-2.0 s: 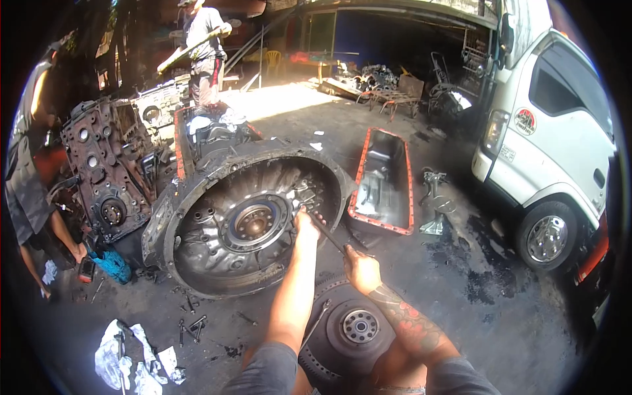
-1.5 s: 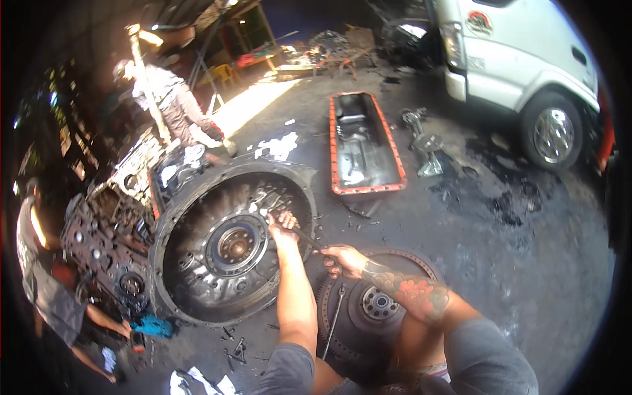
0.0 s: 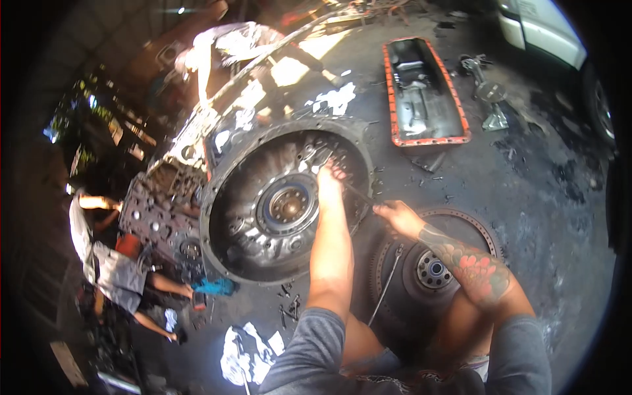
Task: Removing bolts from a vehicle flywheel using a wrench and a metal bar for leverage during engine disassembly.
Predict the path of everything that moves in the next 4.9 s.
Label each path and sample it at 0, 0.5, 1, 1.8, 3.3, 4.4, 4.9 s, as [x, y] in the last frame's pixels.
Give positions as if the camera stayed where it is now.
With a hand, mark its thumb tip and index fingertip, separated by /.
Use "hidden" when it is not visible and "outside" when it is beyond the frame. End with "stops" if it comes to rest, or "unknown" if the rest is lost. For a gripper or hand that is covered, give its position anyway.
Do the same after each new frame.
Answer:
dark socket extension bar: [357, 194] [359, 193] [361, 198] [375, 195] [365, 175] [376, 191] [371, 192]
left hand: [329, 158]/[332, 162] [324, 164]/[332, 167] [326, 163]/[330, 168] [336, 171]/[350, 168] [359, 161]/[369, 167] [333, 169]/[341, 164] [335, 169]/[340, 162]
right hand: [379, 210]/[381, 215] [385, 213]/[383, 204] [380, 204]/[374, 211] [387, 201]/[380, 215] [390, 210]/[397, 201] [334, 164]/[347, 165] [388, 204]/[387, 219]

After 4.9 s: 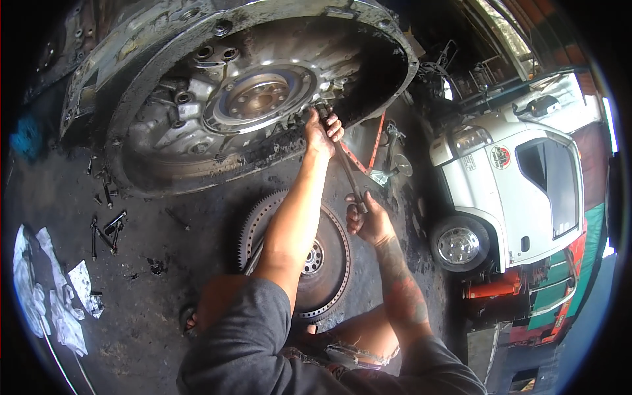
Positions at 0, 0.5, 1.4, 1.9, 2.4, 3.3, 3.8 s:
dark socket extension bar: [345, 166] [330, 160] [319, 156] [317, 151] [315, 154] [323, 159] [319, 160]
left hand: [309, 108]/[328, 112] [316, 102]/[320, 111] [306, 93]/[309, 103] [296, 90]/[305, 102] [300, 87]/[306, 97] [301, 89]/[305, 97] [295, 92]/[312, 107]
right hand: [366, 192]/[348, 200] [343, 196]/[346, 198] [340, 186]/[328, 189] [341, 186]/[334, 184] [344, 187]/[340, 180] [342, 193]/[340, 191] [345, 192]/[333, 198]

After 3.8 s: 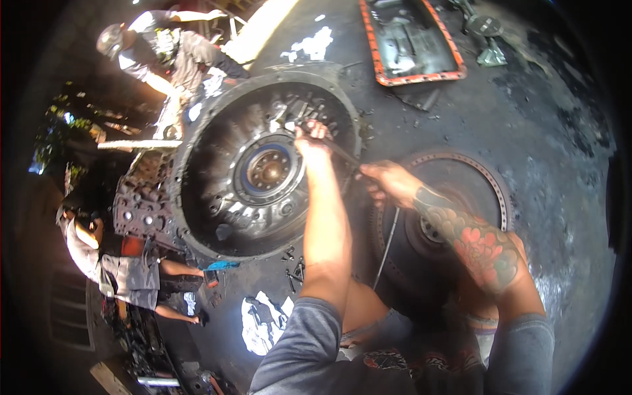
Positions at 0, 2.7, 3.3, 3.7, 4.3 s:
dark socket extension bar: [342, 154] [349, 151] [357, 138] [350, 137] [350, 144]
left hand: [293, 127]/[308, 122] [300, 125]/[306, 123] [311, 124]/[318, 117] [311, 123]/[319, 115] [301, 119]/[310, 120]
right hand: [364, 168]/[362, 181] [365, 163]/[358, 176] [385, 150]/[380, 153] [378, 160]/[382, 160] [382, 151]/[370, 168]

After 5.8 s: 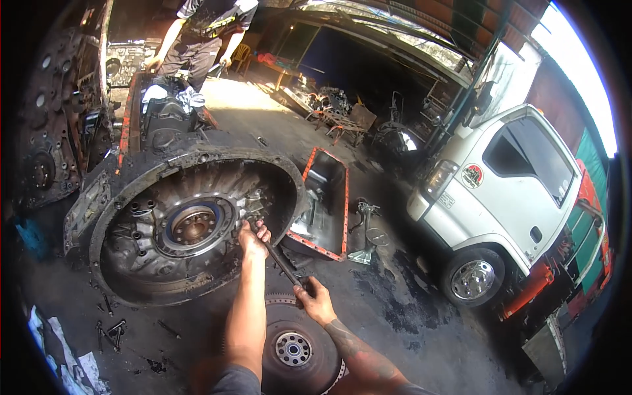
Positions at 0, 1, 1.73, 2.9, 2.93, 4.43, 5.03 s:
dark socket extension bar: [279, 261] [276, 262] [278, 267] [265, 291] [264, 291] [232, 299] [166, 350]
left hand: [237, 221]/[251, 221] [233, 222]/[250, 221] [237, 220]/[253, 227] [235, 268]/[247, 272] [233, 269]/[245, 272] unknown
right hand: [295, 287]/[295, 290] [298, 283]/[290, 293] [301, 283]/[287, 289] [277, 305]/[279, 310] [276, 304]/[278, 310] [247, 328]/[227, 320] [187, 363]/[182, 363]

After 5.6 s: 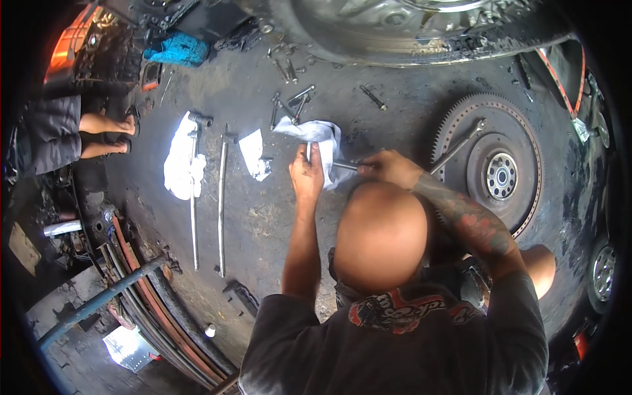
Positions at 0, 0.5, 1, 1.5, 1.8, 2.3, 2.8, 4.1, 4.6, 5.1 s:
dark socket extension bar: [351, 166] [458, 87] [521, 64] [525, 59] [526, 44] [509, 66] [526, 76] stops
silver socket wrench handle: [455, 150] [455, 150] [455, 150] [455, 150] [455, 150] [455, 150] [477, 129] [508, 153] [515, 139] [524, 146]
white rag: [318, 143] [308, 153] [306, 163] stops
left hand: [314, 145]/[305, 144] [296, 171]/[285, 163] [436, 88]/[419, 60] [525, 130]/[512, 118] [533, 117]/[518, 109] [512, 118]/[513, 111] [447, 124]/[448, 127] [484, 159]/[478, 133] [460, 127]/[437, 98] [539, 176]/[526, 130]
right hand: [361, 172]/[363, 169] [457, 102]/[446, 109] [509, 56]/[499, 60] [511, 49]/[504, 49] [514, 44]/[501, 40] [519, 65]/[513, 58] [526, 63]/[511, 51] [527, 131]/[526, 131] [538, 129]/[532, 131] [534, 134]/[525, 131]

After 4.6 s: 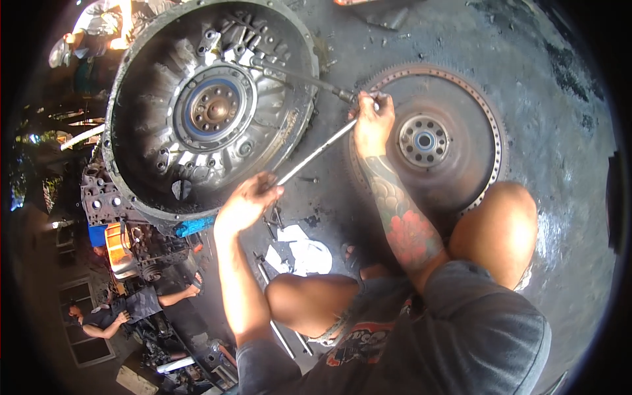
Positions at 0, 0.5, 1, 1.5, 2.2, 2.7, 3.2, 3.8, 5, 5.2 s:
dark socket extension bar: [304, 79] [311, 83] [300, 78] [326, 94] [308, 73] [302, 78] [304, 79] [293, 77] [296, 71] [290, 82]
silver socket wrench handle: [318, 152] [285, 176] [276, 166] [300, 137] [285, 149] [337, 160] [359, 179] [455, 121] [372, 125] [377, 147]
left hand: [280, 194]/[271, 185] [242, 220]/[227, 208] [222, 223]/[206, 211] [214, 193]/[186, 182] [234, 207]/[212, 195] [326, 215]/[319, 217] [368, 237]/[362, 241] [316, 78]/[333, 76] [304, 71]/[320, 68] [301, 78]/[317, 83]
right hand: [362, 92]/[365, 98] [377, 92]/[376, 98] [368, 89]/[368, 96] [370, 85]/[363, 95] [366, 76]/[350, 79] [357, 86]/[334, 83] [354, 97]/[329, 114] [363, 106]/[376, 93] [373, 114]/[375, 104] [359, 79]/[356, 90]

